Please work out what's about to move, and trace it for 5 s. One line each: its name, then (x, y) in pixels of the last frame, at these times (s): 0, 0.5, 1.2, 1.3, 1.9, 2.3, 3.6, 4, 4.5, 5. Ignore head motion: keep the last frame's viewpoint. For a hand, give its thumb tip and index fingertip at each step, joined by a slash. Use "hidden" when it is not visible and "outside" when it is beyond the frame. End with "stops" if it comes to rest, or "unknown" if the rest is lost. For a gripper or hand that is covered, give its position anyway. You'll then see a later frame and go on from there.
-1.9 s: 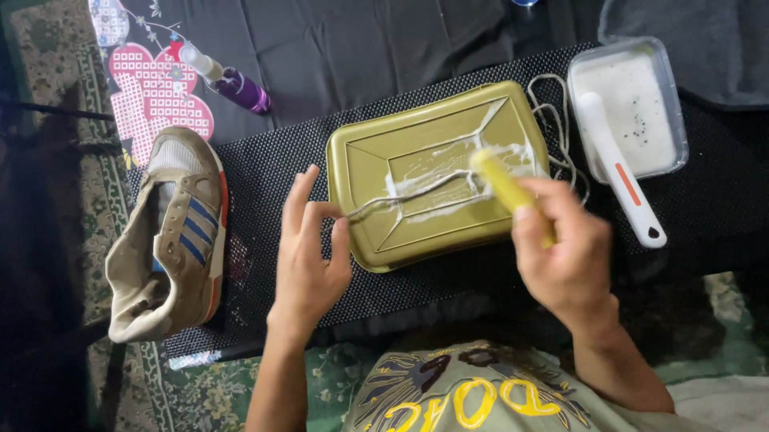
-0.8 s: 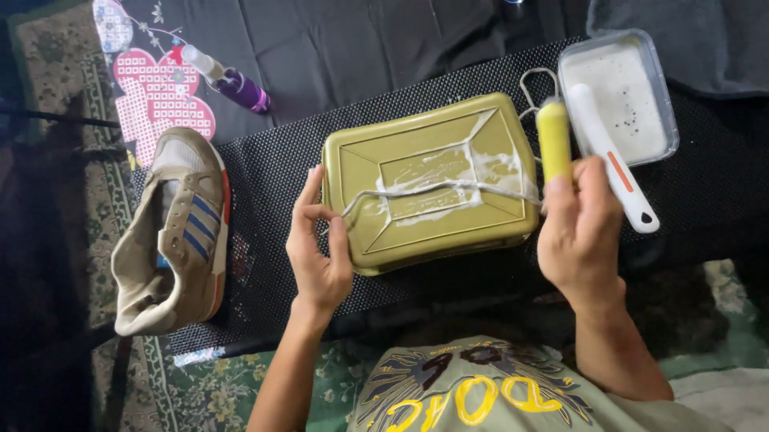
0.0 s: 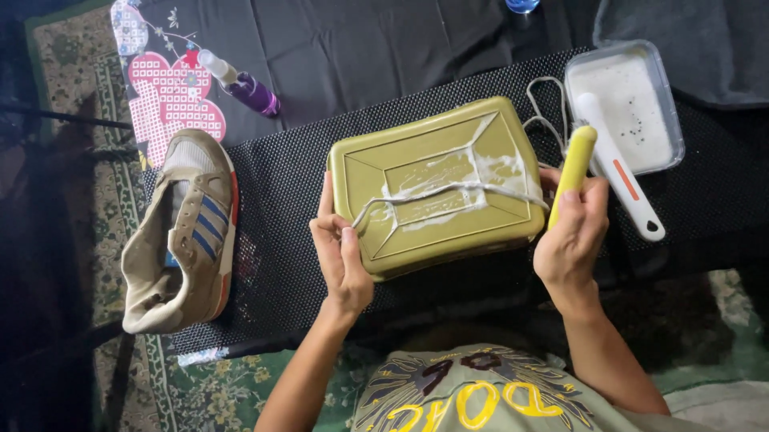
yellow-handled scrub brush: (574, 170) (565, 175) (432, 226) (444, 222) (407, 224) (439, 212) (453, 204) (420, 222) (439, 217) (464, 211)
left hand: (344, 229)/(348, 232) (335, 223)/(336, 227) (337, 222)/(335, 228) (337, 223)/(336, 229) (359, 223)/(348, 218) (373, 216)/(327, 169) (364, 219)/(329, 167) (388, 213)/(331, 160) (371, 214)/(334, 162) (367, 219)/(333, 160)
right hand: (575, 190)/(552, 183) (566, 202)/(557, 214) (443, 251)/(434, 227) (461, 247)/(451, 223) (432, 249)/(417, 229) (450, 238)/(439, 216) (463, 231)/(455, 210) (433, 247)/(424, 231) (458, 245)/(453, 227) (477, 238)/(476, 216)

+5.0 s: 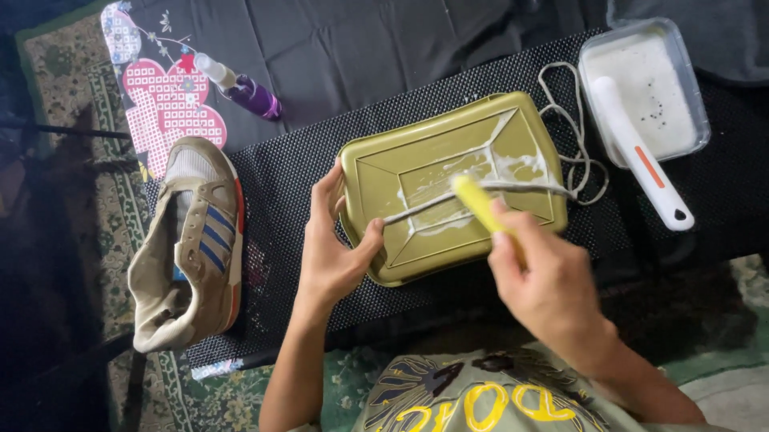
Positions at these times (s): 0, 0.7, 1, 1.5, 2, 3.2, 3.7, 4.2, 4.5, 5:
yellow-handled scrub brush: (483, 210) (425, 226) (475, 217) (508, 197) (472, 197) (487, 206) (513, 196) (512, 192) (439, 212) (459, 212)
grey-white shoelace: (546, 187) (543, 185) (543, 184) (544, 177) (542, 173) stops
left hand: (380, 223)/(342, 163) (378, 225)/(343, 160) (378, 229)/(338, 162) (387, 217)/(340, 159) (395, 217)/(343, 161) (384, 219)/(345, 165) (382, 221)/(346, 168) (380, 220)/(349, 168) (380, 220)/(347, 168) (384, 229)/(350, 169)
right hand: (499, 238)/(497, 215) (446, 253)/(437, 226) (490, 237)/(481, 221) (521, 222)/(515, 202) (492, 226)/(483, 212) (506, 231)/(506, 227) (523, 216)/(525, 204) (525, 212)/(523, 202) (456, 235)/(451, 214) (477, 235)/(472, 227)

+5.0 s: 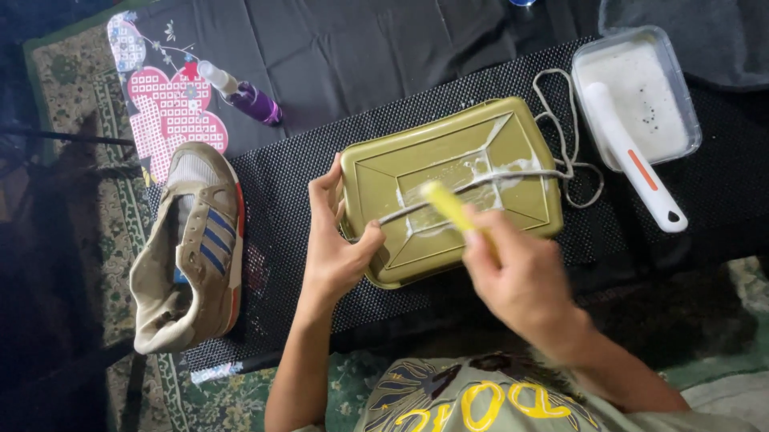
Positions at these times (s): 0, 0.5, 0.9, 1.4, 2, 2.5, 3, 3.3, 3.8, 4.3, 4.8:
yellow-handled scrub brush: (457, 215) (456, 224) (508, 198) (507, 201) (474, 215) (428, 224) (429, 229) (488, 197) (476, 200) (451, 208) (441, 215)
left hand: (384, 231)/(350, 173) (378, 229)/(347, 167) (384, 221)/(339, 166) (384, 224)/(342, 167) (397, 217)/(346, 167) (392, 215)/(345, 167) (393, 217)/(344, 169) (390, 218)/(344, 169) (390, 220)/(346, 169) (387, 222)/(344, 167) (380, 222)/(341, 169)
right hand: (475, 237)/(470, 229) (472, 243)/(462, 229) (524, 216)/(521, 202) (517, 219)/(515, 206) (485, 233)/(483, 224) (449, 245)/(436, 235) (447, 248)/(438, 239) (506, 219)/(498, 204) (494, 227)/(488, 215) (470, 234)/(462, 227) (458, 236)/(450, 227)

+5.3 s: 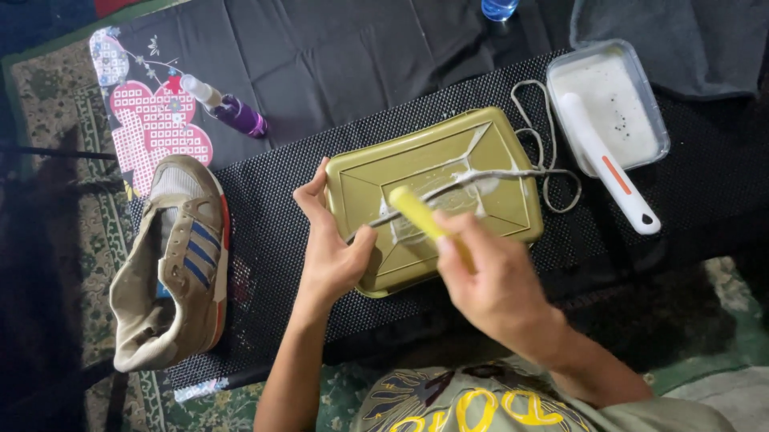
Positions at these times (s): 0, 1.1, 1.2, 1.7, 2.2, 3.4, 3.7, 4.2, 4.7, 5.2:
yellow-handled scrub brush: (424, 220) (463, 210) (488, 203) (473, 203) (458, 208) (417, 229) (465, 196) (453, 203) (436, 216) (425, 224)
left hand: (365, 233)/(326, 178) (361, 235)/(326, 180) (363, 234)/(326, 179) (362, 234)/(327, 180) (360, 230)/(333, 181) (378, 222)/(328, 174) (373, 225)/(328, 177) (370, 230)/(328, 179) stops
right hand: (444, 242)/(434, 229) (482, 234)/(479, 226) (500, 221)/(497, 210) (488, 225)/(486, 213) (474, 231)/(476, 223) (433, 248)/(431, 240) (486, 219)/(486, 213) (473, 227)/(476, 222) (457, 239)/(456, 233) (445, 246)/(444, 236)

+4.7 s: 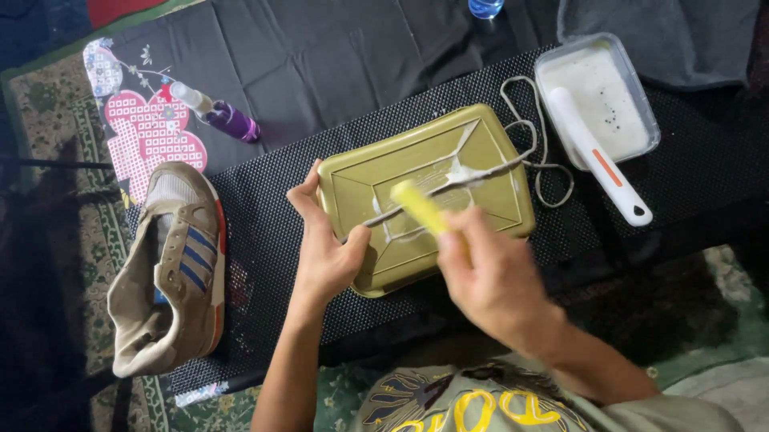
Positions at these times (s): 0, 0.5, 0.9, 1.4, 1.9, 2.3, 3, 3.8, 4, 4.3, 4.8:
yellow-handled scrub brush: (427, 214) (417, 222) (460, 203) (436, 215) (428, 221) (462, 219) (500, 207) (437, 218) (462, 204) (465, 209) (489, 200)
grey-white shoelace: (503, 168) (501, 167) (498, 162) (498, 166) (495, 163) (493, 168) stops
left hand: (359, 231)/(321, 183) (357, 231)/(322, 184) (354, 232)/(322, 184) (350, 233)/(323, 180) (349, 233)/(322, 180) (368, 222)/(323, 180) (367, 213)/(328, 187) (363, 224)/(321, 182) (360, 221)/(320, 181) (359, 225)/(321, 182) (355, 228)/(322, 184)
right hand: (448, 236)/(447, 231) (437, 243)/(436, 234) (480, 226)/(478, 212) (460, 244)/(453, 227) (450, 247)/(442, 231) (481, 237)/(477, 224) (517, 223)/(517, 209) (458, 241)/(454, 233) (478, 226)/(478, 214) (486, 231)/(482, 222) (505, 218)/(503, 210)

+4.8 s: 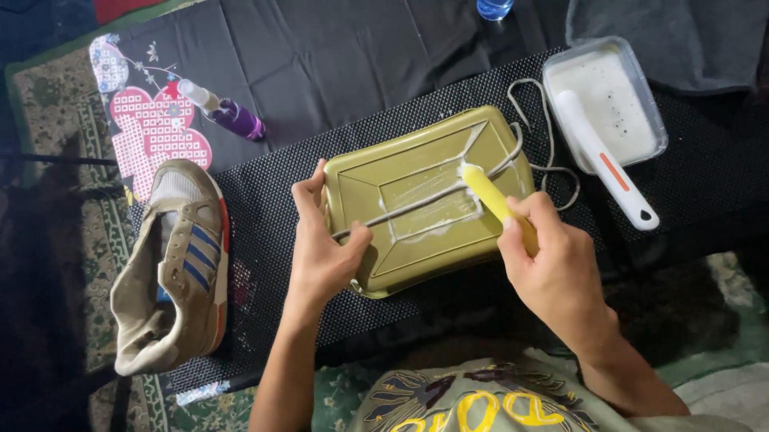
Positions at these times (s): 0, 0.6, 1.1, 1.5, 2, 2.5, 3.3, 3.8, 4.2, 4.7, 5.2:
yellow-handled scrub brush: (495, 203) (440, 210) (427, 221) (431, 229) (415, 231) (421, 231) (424, 225) (426, 229) (432, 224) (436, 224) (455, 221)
grey-white shoelace: (495, 169) (486, 167) (485, 166) (485, 167) (483, 171) (483, 170) (481, 174) (479, 169) (481, 170) (480, 172) (478, 176)
left hand: (361, 229)/(328, 184) (359, 229)/(330, 179) (353, 230)/(328, 181) (379, 217)/(333, 178) (372, 221)/(328, 181) (371, 222)/(330, 179) (366, 226)/(329, 182) (364, 226)/(327, 183) (362, 227)/(327, 183) (356, 229)/(325, 180) (371, 218)/(324, 178)
right hand: (512, 221)/(510, 213) (461, 236)/(459, 229) (447, 243)/(443, 229) (447, 246)/(445, 235) (434, 251)/(430, 238) (438, 249)/(434, 239) (442, 248)/(442, 233) (439, 248)/(437, 234) (448, 242)/(446, 229) (453, 243)/(452, 231) (473, 240)/(475, 232)

